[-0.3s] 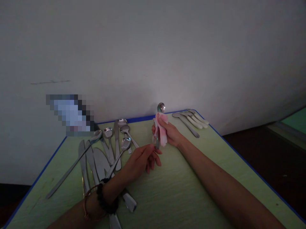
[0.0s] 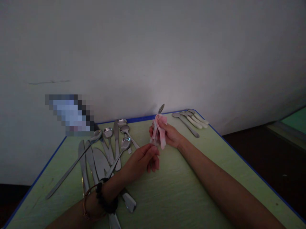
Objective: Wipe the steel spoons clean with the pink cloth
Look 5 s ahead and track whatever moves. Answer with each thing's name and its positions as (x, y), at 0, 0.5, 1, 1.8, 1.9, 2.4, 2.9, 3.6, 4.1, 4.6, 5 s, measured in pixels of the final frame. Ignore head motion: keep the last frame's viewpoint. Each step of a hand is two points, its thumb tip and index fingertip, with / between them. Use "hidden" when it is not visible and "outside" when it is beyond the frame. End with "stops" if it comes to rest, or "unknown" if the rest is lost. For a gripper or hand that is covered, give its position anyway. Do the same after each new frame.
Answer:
round steel spoon: (157, 126) (158, 128) (154, 128) (150, 125) (152, 123) (153, 129) (159, 138) (158, 146) (158, 153) (164, 131) (168, 140)
pink and white cloth: (161, 130) (162, 129) (158, 135) (156, 142) (159, 141) (173, 149) (196, 143) (210, 140) (192, 148) (219, 137) (208, 148)
left hand: (157, 146)/(158, 156) (159, 150)/(156, 158) (155, 146)/(153, 154) (148, 139)/(146, 152) (150, 142)/(147, 155) (129, 131)/(127, 120) (138, 140)/(148, 110) (127, 168)/(123, 174) (139, 158)/(129, 172) (146, 129)/(140, 122) (158, 129)/(138, 145)
right hand: (156, 118)/(152, 126) (157, 118)/(154, 124) (152, 125)/(150, 131) (149, 132)/(149, 139) (149, 133)/(149, 140) (158, 148)/(162, 149) (180, 147)/(184, 147) (200, 152)/(192, 145) (183, 160)/(185, 158) (203, 144)/(193, 145) (191, 157)/(188, 157)

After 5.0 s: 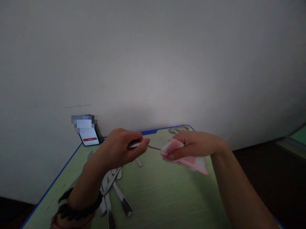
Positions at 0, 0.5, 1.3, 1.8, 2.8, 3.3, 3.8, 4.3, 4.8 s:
round steel spoon: (155, 148) (148, 143) (135, 134) (140, 136) (134, 129) (140, 134) (140, 136) (126, 138) (135, 144)
pink and white cloth: (181, 154) (162, 150) (175, 146) (167, 145) (161, 123) (158, 121) (155, 137) (154, 149) (152, 148)
left hand: (149, 140)/(136, 152) (144, 137)/(134, 146) (126, 127)/(117, 139) (134, 130)/(128, 137) (141, 121)/(141, 131) (147, 130)/(146, 141) (147, 132)/(145, 142) (133, 132)/(132, 141) (141, 139)/(138, 150)
right hand: (167, 159)/(170, 161) (151, 150)/(150, 152) (161, 142)/(160, 147) (157, 144)/(162, 148) (170, 110)/(158, 119) (173, 110)/(163, 117) unknown

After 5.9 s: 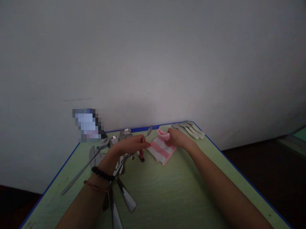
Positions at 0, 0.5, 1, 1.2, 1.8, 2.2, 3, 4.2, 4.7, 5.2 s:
round steel spoon: (141, 141) (139, 141) (130, 130) (128, 128) (128, 125) (128, 125) (130, 125) (139, 140) (139, 137) (141, 137)
pink and white cloth: (162, 147) (156, 150) (151, 135) (150, 136) (155, 137) (153, 136) (155, 137) (166, 121) (156, 124) (152, 131)
left hand: (152, 146)/(145, 146) (148, 144)/(142, 141) (144, 131)/(132, 129) (140, 128)/(128, 127) (144, 127)/(128, 123) (143, 124)/(128, 124) (139, 127)/(130, 123) (151, 140)/(148, 147) (147, 135)/(146, 141) (145, 134)/(144, 143)
right hand: (168, 142)/(168, 137) (162, 142)/(161, 143) (160, 134)/(159, 124) (163, 131)/(157, 123) (163, 124)/(158, 125) (162, 128)/(158, 124) (168, 117)/(160, 123) (171, 117)/(170, 116) (157, 126)/(151, 123) (151, 134)/(146, 123)

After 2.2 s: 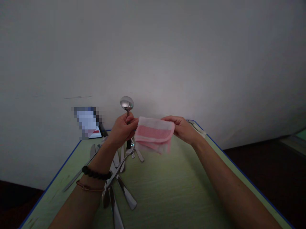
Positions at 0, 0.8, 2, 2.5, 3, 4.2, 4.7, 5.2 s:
round steel spoon: (129, 123) (130, 123) (140, 138) (140, 135) (142, 134) (145, 134) stops
pink and white cloth: (154, 134) (156, 135) (168, 119) (158, 121) (153, 129) (158, 128) (158, 130) (157, 132)
left hand: (144, 122)/(128, 121) (140, 124)/(130, 121) (152, 138)/(149, 145) (148, 133)/(147, 139) (146, 132)/(145, 141) (149, 134)/(149, 141) (149, 133)/(148, 141) (151, 135)/(149, 142)
right hand: (163, 126)/(159, 122) (169, 114)/(161, 121) (173, 114)/(171, 113) (159, 124)/(152, 121) (152, 132)/(147, 121) (154, 132)/(156, 122) (154, 128)/(155, 127) (155, 130)/(155, 128)

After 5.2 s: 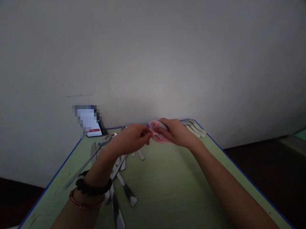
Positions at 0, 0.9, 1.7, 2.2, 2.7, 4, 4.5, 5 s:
round steel spoon: (145, 135) (145, 136) (145, 137) (150, 137) (150, 145) (152, 145) (151, 149) (151, 150)
left hand: (152, 134)/(150, 141) (153, 135)/(148, 142) (152, 136)/(149, 143) (152, 138)/(150, 146) (149, 152)/(152, 145) (150, 153)/(152, 144) (150, 155)/(152, 144) (151, 156)/(152, 144)

